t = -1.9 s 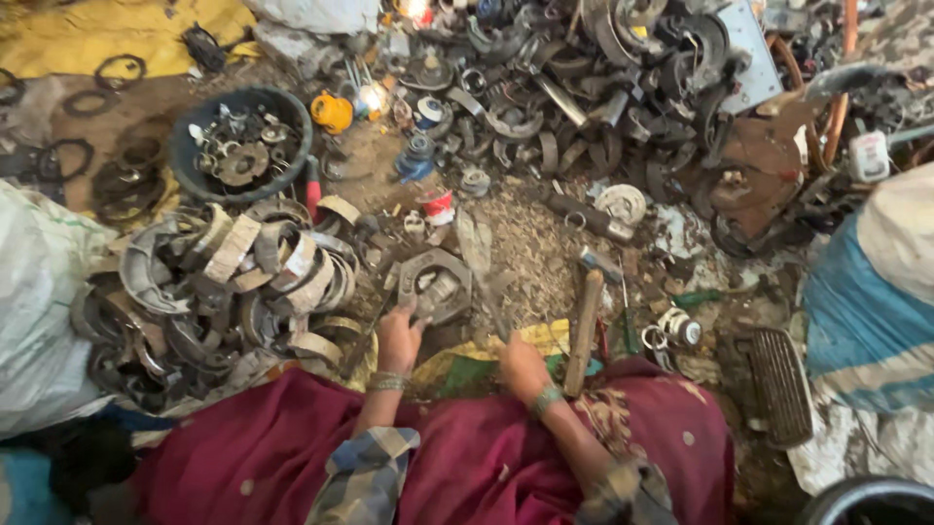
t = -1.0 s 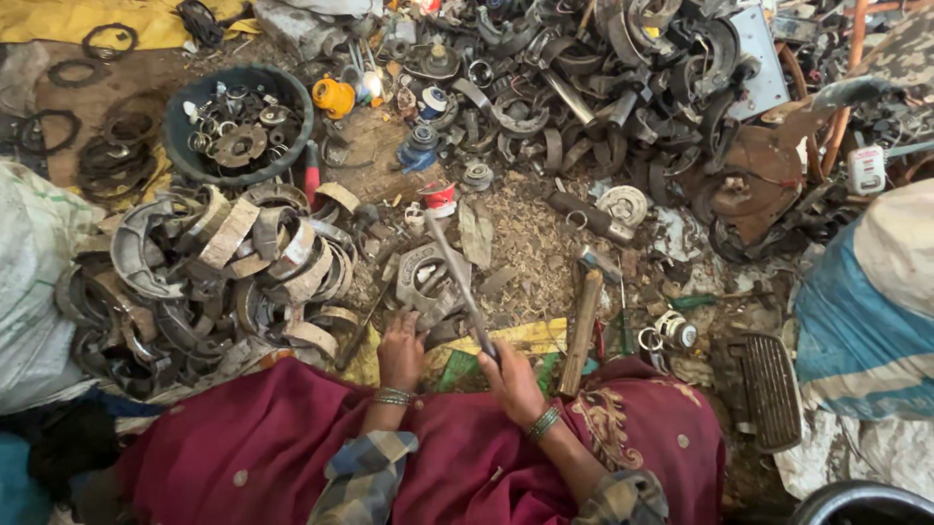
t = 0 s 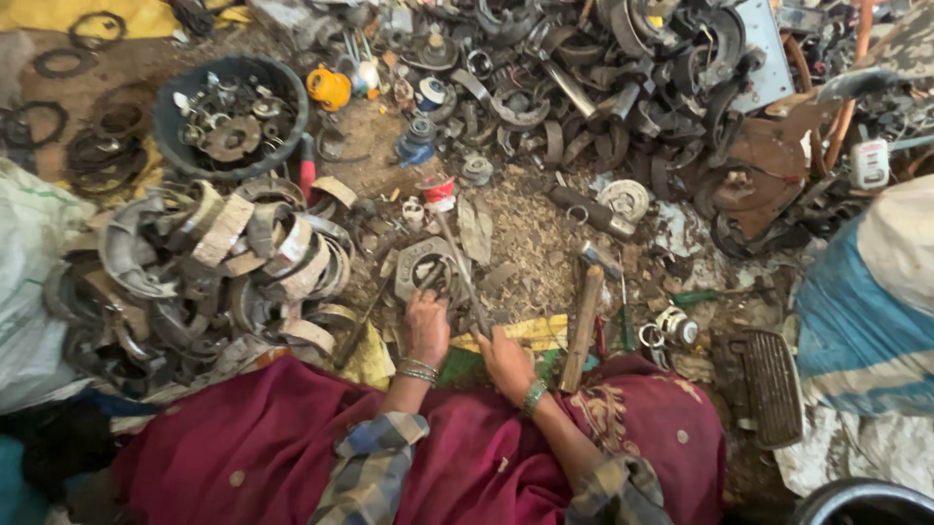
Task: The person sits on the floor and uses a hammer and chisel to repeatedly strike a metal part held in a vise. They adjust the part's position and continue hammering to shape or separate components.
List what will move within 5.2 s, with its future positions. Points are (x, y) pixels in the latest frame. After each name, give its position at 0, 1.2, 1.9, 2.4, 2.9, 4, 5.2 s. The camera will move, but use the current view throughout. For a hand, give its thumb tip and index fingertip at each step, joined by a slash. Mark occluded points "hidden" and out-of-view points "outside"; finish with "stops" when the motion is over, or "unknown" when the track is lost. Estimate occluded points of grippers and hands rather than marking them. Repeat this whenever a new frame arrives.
curved steel chopping blade: (467, 284) (494, 265) (493, 262) (495, 259) (493, 262) (492, 257) (494, 286)
small grey metal part: (430, 280) (435, 278) (433, 279) (434, 280) (437, 276) (434, 271) (448, 289)
left hand: (443, 310)/(445, 303) (456, 314)/(449, 311) (446, 300)/(447, 302) (451, 316)/(447, 301) (450, 320)/(450, 311) (443, 319)/(442, 319) (444, 297)/(441, 281)
right hand: (479, 335)/(489, 342) (486, 333)/(495, 332) (493, 331)/(500, 335) (494, 331)/(499, 331) (489, 328)/(496, 327) (493, 316)/(500, 322) (485, 340)/(492, 350)

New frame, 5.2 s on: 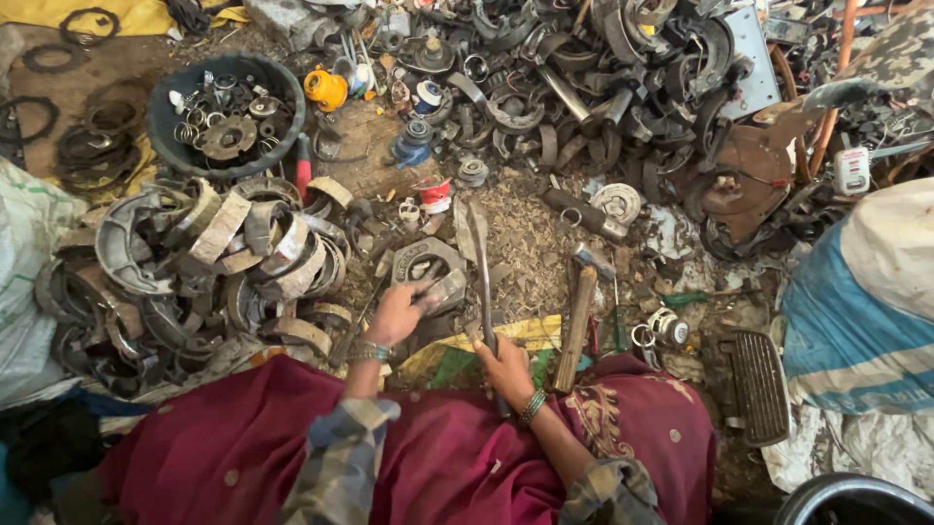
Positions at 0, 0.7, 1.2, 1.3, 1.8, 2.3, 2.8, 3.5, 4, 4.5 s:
curved steel chopping blade: (485, 289) (475, 286) (469, 292) (472, 291) (562, 299) (585, 289) (539, 243) (461, 290) (542, 286) (602, 299)
small grey metal part: (439, 292) (438, 278) (433, 269) (436, 268) (439, 269) (436, 270) (439, 272) (433, 272) stops
left hand: (435, 300)/(431, 284) (437, 290)/(432, 263) (425, 284)/(416, 263) (423, 286)/(416, 264) (428, 286)/(418, 267) (425, 285)/(417, 272) (422, 284)/(416, 284) (417, 286)/(410, 285) stops
right hand: (476, 342)/(483, 352) (474, 346)/(481, 352) (470, 351)/(478, 355) (471, 348)/(478, 355) (492, 333)/(489, 333) (499, 334)/(499, 330) (496, 336)/(493, 339) (467, 346)/(471, 345) (492, 344)/(489, 344) (491, 338)/(489, 335)

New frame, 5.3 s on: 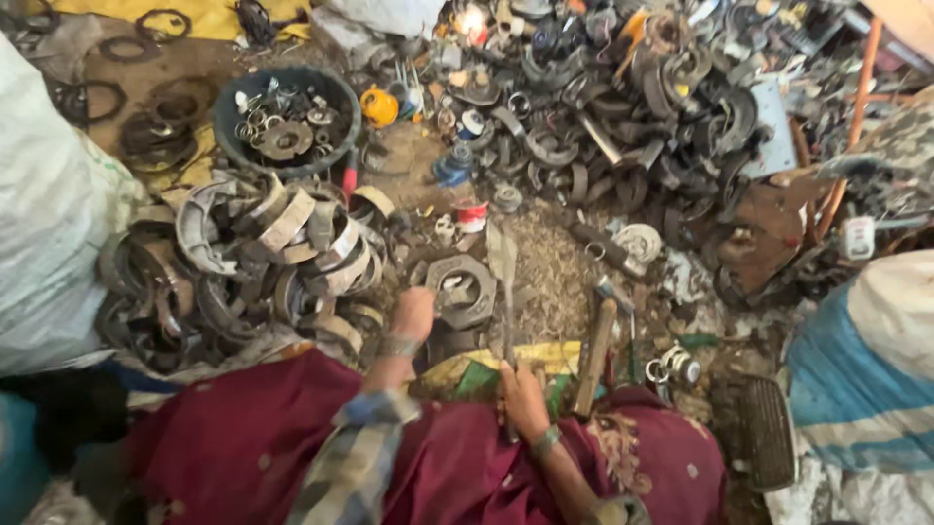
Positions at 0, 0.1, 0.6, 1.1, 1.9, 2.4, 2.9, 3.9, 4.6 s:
curved steel chopping blade: (508, 321) (536, 281) (472, 316) (530, 295) (578, 269) (556, 265) (549, 275) (533, 303) (661, 269)
small grey metal part: (441, 296) (440, 297) (444, 298) (453, 284) (475, 281) (470, 280) (471, 277) (470, 294) (472, 291)
left hand: (431, 295)/(431, 297) (425, 303)/(425, 305) (425, 307)/(420, 307) (444, 294)/(442, 297) (457, 285)/(454, 286) (457, 298)/(450, 295) (458, 295)/(450, 291) (447, 296)/(444, 299) (447, 298)/(446, 301)
right hand: (505, 356)/(509, 358) (519, 360)/(523, 356) (483, 367)/(487, 368) (505, 358)/(508, 360) (532, 359)/(529, 362) (535, 354)/(532, 359) (534, 350)/(531, 364) (524, 357)/(523, 368) (574, 350)/(563, 355)

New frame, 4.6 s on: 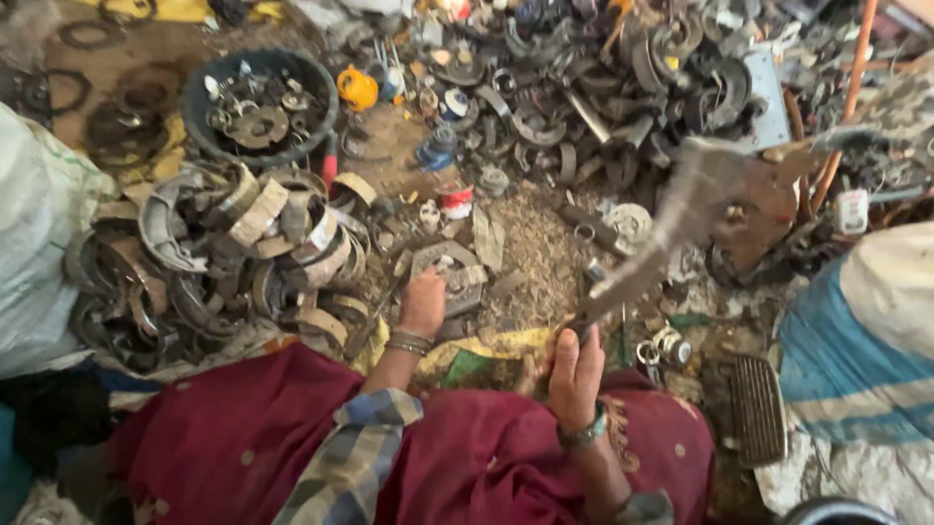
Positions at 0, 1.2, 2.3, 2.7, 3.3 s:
curved steel chopping blade: (652, 251) (561, 276) (542, 270) (501, 300) (501, 301)
left hand: (438, 285)/(437, 288) (431, 281)/(428, 285) (436, 282)/(432, 282) (439, 298)/(435, 273) (438, 306)/(421, 282)
right hand: (566, 336)/(555, 341) (513, 345)/(509, 346) (514, 340)/(505, 354) (498, 350)/(497, 368) (490, 355)/(490, 369)

